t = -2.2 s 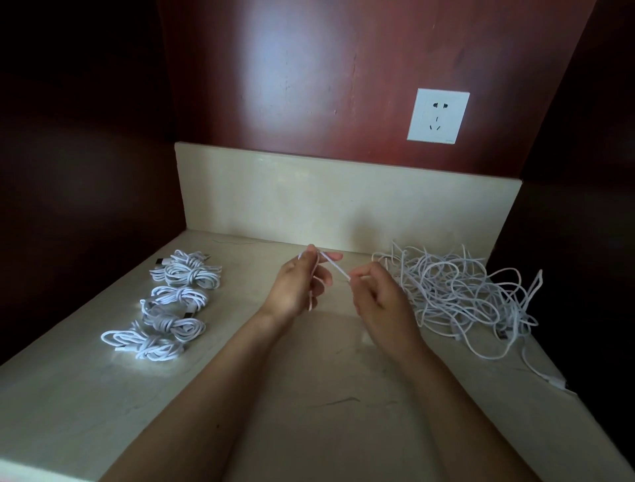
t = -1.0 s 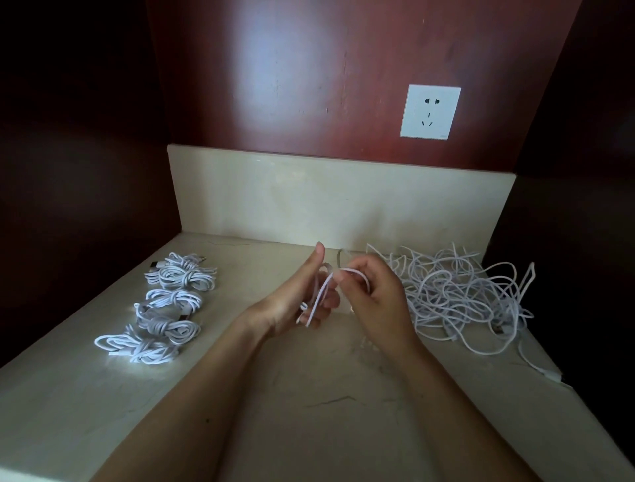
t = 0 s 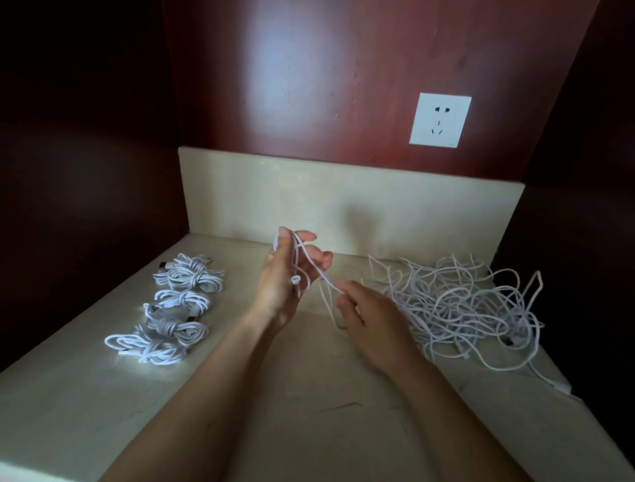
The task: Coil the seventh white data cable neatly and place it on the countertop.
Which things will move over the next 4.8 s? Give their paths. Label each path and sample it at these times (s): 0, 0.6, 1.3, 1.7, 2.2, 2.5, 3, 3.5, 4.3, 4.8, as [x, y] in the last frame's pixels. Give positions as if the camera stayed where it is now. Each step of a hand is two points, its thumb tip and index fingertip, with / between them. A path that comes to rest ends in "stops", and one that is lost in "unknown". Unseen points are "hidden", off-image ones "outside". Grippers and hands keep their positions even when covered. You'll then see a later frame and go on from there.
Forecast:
white data cable: [299, 260] [291, 285] [337, 289] [299, 243] [303, 249] [306, 254] [284, 268] [281, 265] [334, 309] [288, 244]
left hand: [285, 229]/[315, 242] [286, 244]/[287, 263] [358, 282]/[345, 314] [306, 228]/[334, 239] [315, 235]/[333, 249] [313, 235]/[340, 249] [272, 227]/[285, 246] [281, 235]/[283, 253] [357, 264]/[348, 314] [280, 217]/[310, 216]
right hand: [341, 295]/[332, 288] [359, 278]/[355, 283] [364, 283]/[355, 275] [369, 295]/[375, 270] [353, 278]/[355, 295] [341, 291]/[346, 306] [345, 299]/[343, 305] [366, 277]/[368, 295] [358, 279]/[352, 280] [380, 279]/[376, 277]

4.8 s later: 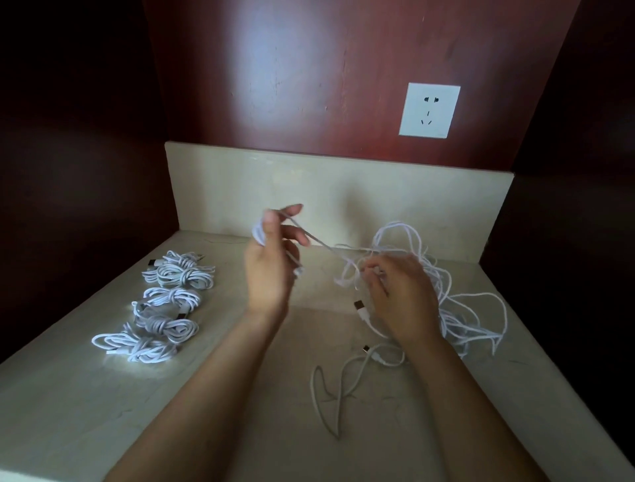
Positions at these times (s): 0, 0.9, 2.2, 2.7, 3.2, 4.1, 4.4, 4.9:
white data cable: [278, 238] [300, 265] [289, 254] [320, 273] [303, 254] [277, 259] [281, 268] [302, 261]
left hand: [269, 211]/[299, 209] [292, 225]/[324, 239] [302, 251]/[314, 254] [349, 282]/[349, 296] [326, 256]/[333, 265] [295, 238]/[294, 243] [294, 232]/[290, 249] [320, 243]/[339, 262]
right hand: [371, 271]/[367, 269] [322, 286]/[323, 300] [324, 299]/[316, 291] [381, 245]/[360, 239] [329, 267]/[339, 250] [350, 259]/[342, 253] [348, 277]/[333, 285] [343, 263]/[343, 279]

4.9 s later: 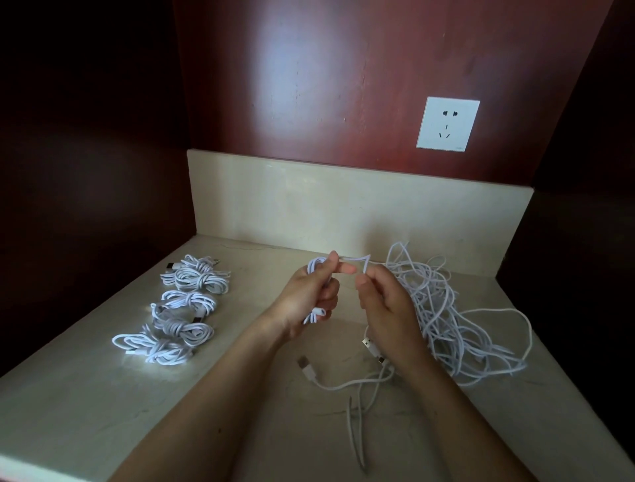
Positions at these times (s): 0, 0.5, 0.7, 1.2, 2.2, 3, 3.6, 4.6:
white data cable: [317, 270] [331, 281] [320, 279] [286, 271] [335, 283] [345, 300] [359, 281] [352, 291]
left hand: [336, 253]/[354, 272] [353, 267]/[369, 296] [324, 238]/[366, 254] [268, 229]/[288, 252] [364, 297]/[363, 298] [354, 323]/[365, 313] [368, 278]/[354, 278] [362, 305]/[361, 302]
right hand: [359, 274]/[358, 289] [391, 259]/[377, 265] [375, 266]/[367, 276] [321, 317]/[335, 333] [373, 265]/[368, 272] [340, 296]/[349, 290] [366, 262]/[369, 264] [361, 271]/[362, 274]

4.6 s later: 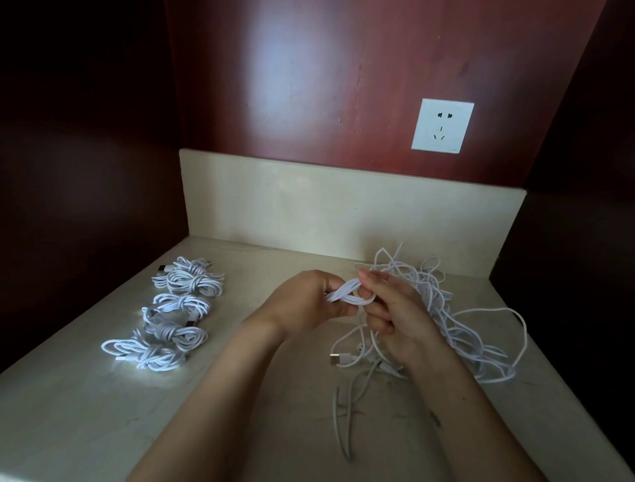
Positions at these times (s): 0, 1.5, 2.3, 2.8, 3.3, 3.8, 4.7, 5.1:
white data cable: [348, 293] [349, 298] [351, 298] [337, 273] [328, 292] [348, 280] [355, 262] [344, 265]
left hand: [358, 308]/[357, 305] [349, 263]/[332, 291] [352, 263]/[335, 290] [309, 234]/[317, 265] [331, 254]/[315, 280] [324, 239]/[327, 268] [353, 273]/[356, 262] [344, 266]/[342, 259]
right hand: [357, 273]/[358, 276] [350, 268]/[353, 282] [356, 272]/[344, 275] [327, 289]/[316, 302] [333, 289]/[331, 301] [349, 285]/[343, 288] [358, 272]/[352, 280] [361, 272]/[354, 262]

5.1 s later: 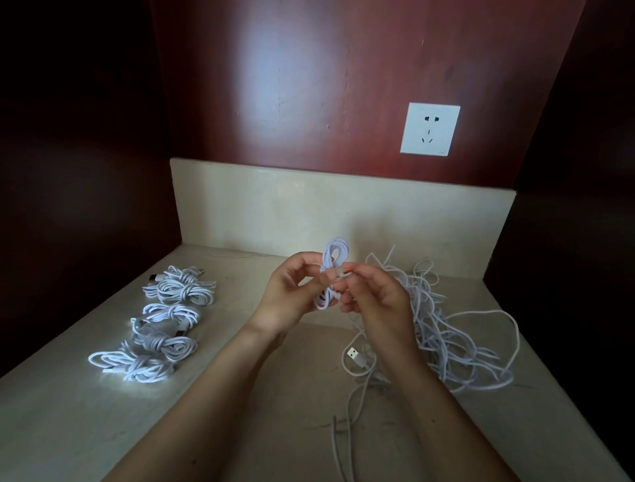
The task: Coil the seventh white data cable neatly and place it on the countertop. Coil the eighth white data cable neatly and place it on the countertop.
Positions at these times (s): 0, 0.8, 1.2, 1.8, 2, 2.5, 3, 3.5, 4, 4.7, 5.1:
white data cable: [332, 270] [346, 282] [346, 286] [341, 278] [342, 280] [342, 290] [225, 343] [110, 393] [104, 402] stops
tangled pile of white cables: [435, 326] [435, 326] [435, 326] [435, 326] [435, 326] [435, 326] [435, 326] [435, 326] [435, 326] [415, 318] [419, 311]
left hand: [333, 272]/[331, 264] [345, 286]/[356, 270] [354, 298]/[362, 271] [348, 280]/[349, 271] [346, 280]/[351, 272] [338, 311]/[343, 281] [216, 358]/[222, 327] [76, 413]/[95, 392] [106, 393]/[110, 385] [364, 379]/[380, 369] [361, 364]/[389, 362]
right hand: [350, 277]/[342, 267] [352, 283]/[354, 264] [357, 280]/[357, 280] [351, 279]/[349, 272] [342, 279]/[343, 265] [354, 280]/[356, 265] [249, 345]/[238, 335] [145, 398]/[120, 393] [162, 398]/[125, 402] [401, 386]/[387, 381] [399, 368]/[402, 369]

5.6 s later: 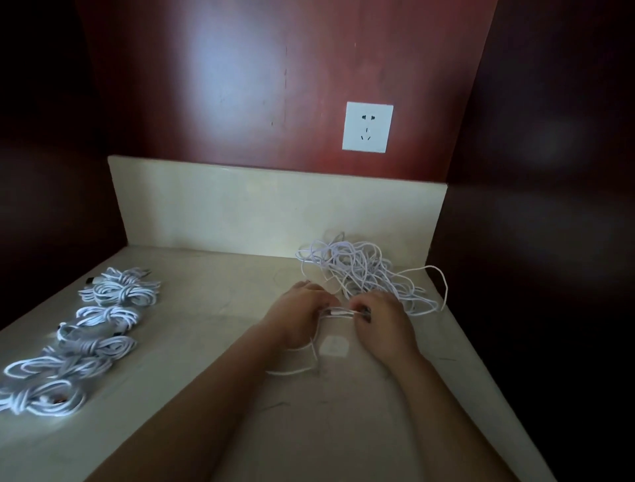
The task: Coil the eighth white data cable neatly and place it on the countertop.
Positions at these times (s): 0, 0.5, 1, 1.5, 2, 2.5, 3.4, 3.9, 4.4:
white data cable: hidden [335, 316] [325, 289] [305, 259] [287, 239] [290, 251] [277, 303] [280, 257] [236, 247]
left hand: [321, 317]/[342, 310] [322, 311]/[335, 303] [297, 282]/[317, 281] [297, 250]/[303, 272] [253, 237]/[269, 241] [273, 251]/[290, 257] [303, 267]/[304, 297] [266, 241]/[291, 239] [206, 216]/[231, 206]
right hand: [359, 318]/[346, 314] [347, 312]/[339, 299] [346, 293]/[345, 294] [313, 259]/[301, 261] [337, 285]/[339, 284] [290, 278]/[280, 264] [309, 268]/[299, 270] [298, 288]/[293, 265] [311, 290]/[307, 284]

